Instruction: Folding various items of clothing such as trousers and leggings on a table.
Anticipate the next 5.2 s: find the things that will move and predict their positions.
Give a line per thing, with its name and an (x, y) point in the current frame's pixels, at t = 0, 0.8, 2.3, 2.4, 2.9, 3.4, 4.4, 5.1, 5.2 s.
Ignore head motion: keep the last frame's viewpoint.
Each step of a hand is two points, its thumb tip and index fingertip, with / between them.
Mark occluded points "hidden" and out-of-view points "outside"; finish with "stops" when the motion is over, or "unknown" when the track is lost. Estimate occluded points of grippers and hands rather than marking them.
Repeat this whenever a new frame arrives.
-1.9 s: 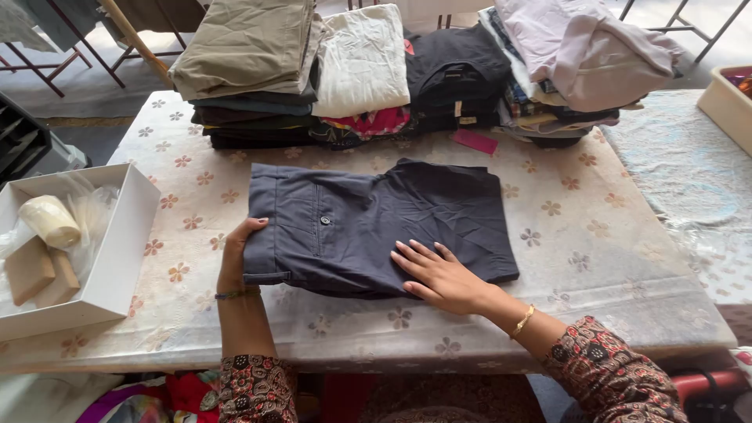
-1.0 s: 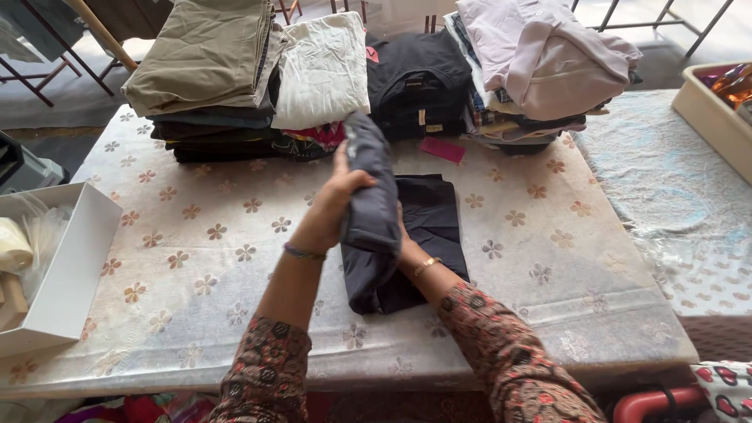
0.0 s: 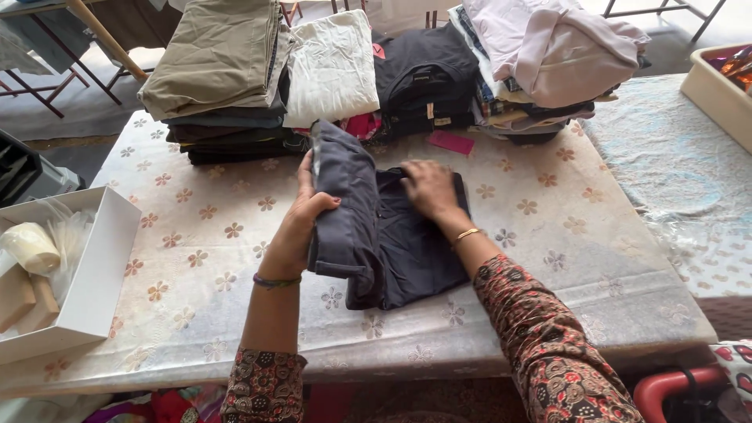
dark navy shorts: (378, 229) (440, 235) (436, 225) (435, 222) (435, 219) (435, 221) (426, 220) (422, 227) (415, 227)
left hand: (330, 201)/(315, 148) (408, 192)/(409, 156) (411, 217)/(405, 188) (389, 201)/(381, 176) (379, 208)/(374, 181) (349, 233)/(352, 207) (366, 232)/(381, 219) (340, 190)/(324, 186) (334, 185)/(316, 187)
right hand: (401, 180)/(403, 163) (403, 298)/(398, 271) (413, 238)/(411, 198) (409, 254)/(404, 216) (402, 296)/(382, 261) (490, 190)/(502, 158) (486, 201)/(470, 188) (428, 248)/(419, 202) (408, 251)/(394, 199)

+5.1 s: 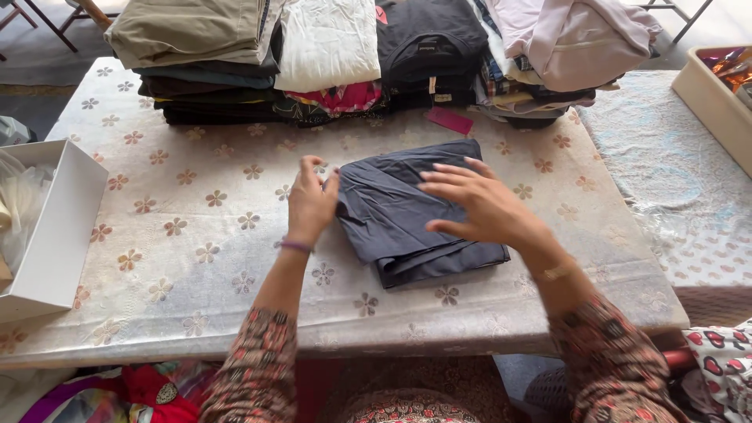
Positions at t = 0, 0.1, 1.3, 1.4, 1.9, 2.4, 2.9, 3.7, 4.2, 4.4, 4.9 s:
left hand: (337, 169)/(319, 163) (328, 164)/(308, 164) (363, 241)/(371, 236) (368, 227)/(374, 220) (403, 260)/(398, 241) (381, 277)/(399, 252) (379, 265)/(391, 244) (382, 268)/(393, 252) (389, 292)/(402, 257) (430, 222)/(431, 188) (402, 198)/(379, 171)
right hand: (428, 233)/(420, 186) (405, 235)/(393, 182) (485, 240)/(474, 203) (487, 235)/(472, 203) (483, 233)/(467, 214) (484, 229)/(477, 215) (487, 227)/(478, 219) (500, 228)/(504, 217) (384, 220)/(385, 180) (387, 221)/(386, 180) (422, 183)/(436, 153)

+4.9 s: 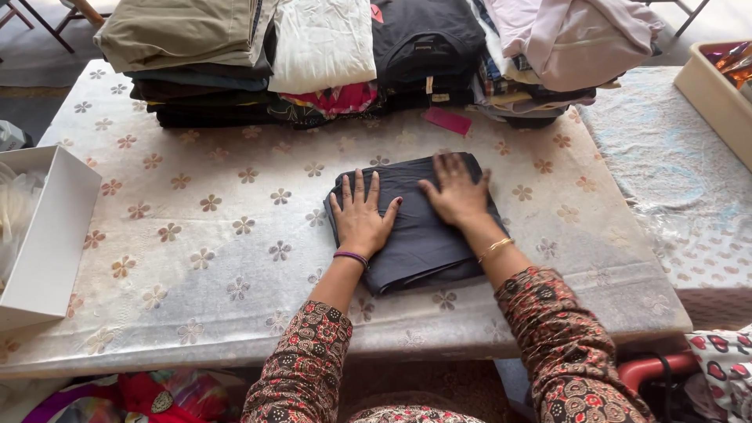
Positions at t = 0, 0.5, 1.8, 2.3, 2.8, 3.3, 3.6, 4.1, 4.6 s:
left hand: (397, 199)/(374, 172) (412, 245)/(413, 206) (415, 269)/(425, 255) (411, 262)/(423, 252) (421, 291)/(442, 264) (398, 200)/(380, 171) (374, 205)/(351, 175) (402, 220)/(385, 186) (437, 285)/(442, 246)
right hand: (418, 183)/(433, 151) (452, 191)/(474, 157) (492, 198)/(486, 168) (497, 196)/(489, 172) (398, 221)/(400, 176) (408, 213)/(410, 177) (431, 201)/(446, 168) (444, 209)/(449, 174) (457, 209)/(476, 169)

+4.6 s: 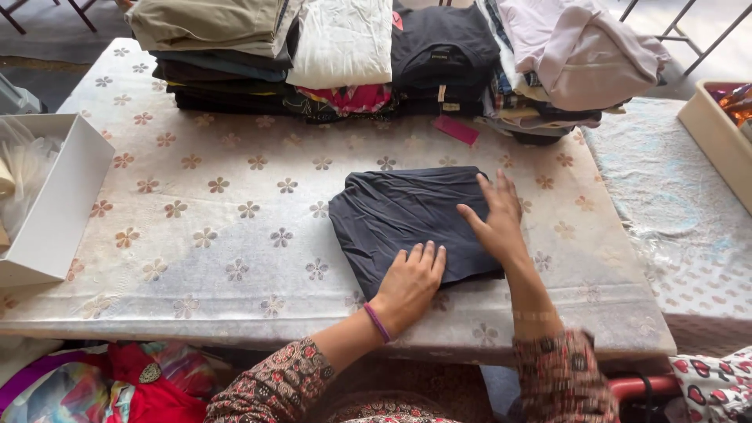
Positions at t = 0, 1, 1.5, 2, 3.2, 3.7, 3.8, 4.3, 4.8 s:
dark navy shorts: (417, 228) (437, 231) (283, 73) (275, 2) outside stops
faded blue jeans: hidden hidden hidden hidden outside outside outside outside (587, 367)
left hand: (432, 285)/(440, 247) (357, 231)/(361, 220) (335, 215)/(336, 195) (339, 220)/(340, 197) (329, 214)/(329, 196) (322, 210)/(323, 194) (323, 210)/(323, 195) (323, 210)/(324, 190) (322, 205)/(325, 187)
right hand: (457, 214)/(478, 177) (472, 221)/(480, 205) (258, 24)/(254, 5) outside outside unknown

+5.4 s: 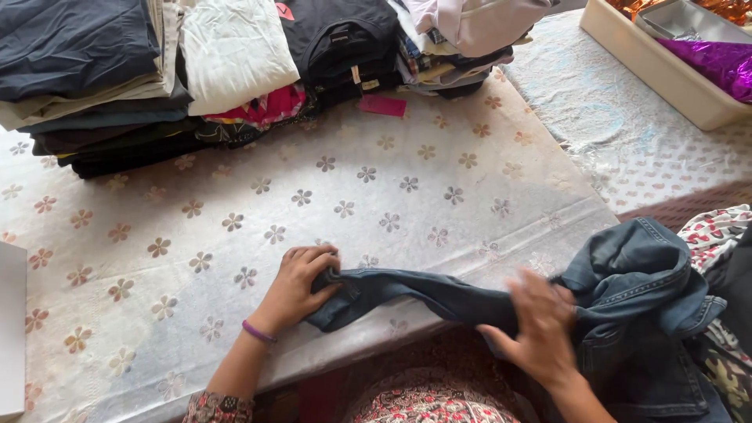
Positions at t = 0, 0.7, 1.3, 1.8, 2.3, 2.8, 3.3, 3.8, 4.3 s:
faded blue jeans: (611, 300) (581, 282) (392, 204) (390, 199) (413, 225) (439, 296) (330, 202) (317, 201) (313, 242)
left hand: (339, 288)/(337, 264) (297, 256)/(295, 245) (193, 255)/(169, 231) (395, 294)/(421, 259) (416, 313)/(431, 288) (228, 308)/(220, 280) (131, 254)/(171, 266) (124, 196)/(141, 203) (75, 249)/(67, 245)
right hand: (486, 326)/(519, 277) (651, 246)/(674, 238) (479, 171)/(479, 147) (535, 206)/(545, 189) (620, 211)/(630, 204) (618, 75)/(636, 59) (395, 241)/(396, 213) (384, 227)/(378, 205) (460, 253)/(456, 228)

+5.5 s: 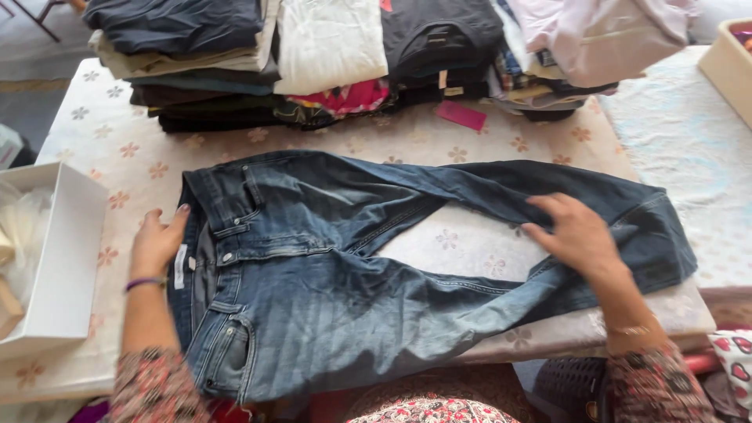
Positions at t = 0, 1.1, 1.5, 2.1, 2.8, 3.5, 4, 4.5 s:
faded blue jeans: (382, 253) (379, 236) (399, 210) (403, 228) (369, 230) (365, 232) (365, 233) (379, 233)
left hand: (183, 211)/(154, 213) (260, 182)/(257, 177) (377, 213)/(367, 204) (354, 232)/(362, 219) (371, 196)/(357, 161) (374, 196)/(359, 161) (375, 196)/(361, 161) (391, 202)/(390, 168)
right hand: (531, 227)/(536, 201) (601, 149)/(620, 141) (603, 151)/(618, 148) (619, 148)/(618, 138) (527, 161)/(550, 137) (524, 160)/(546, 133) (444, 202)/(439, 172) (469, 185)/(476, 154)

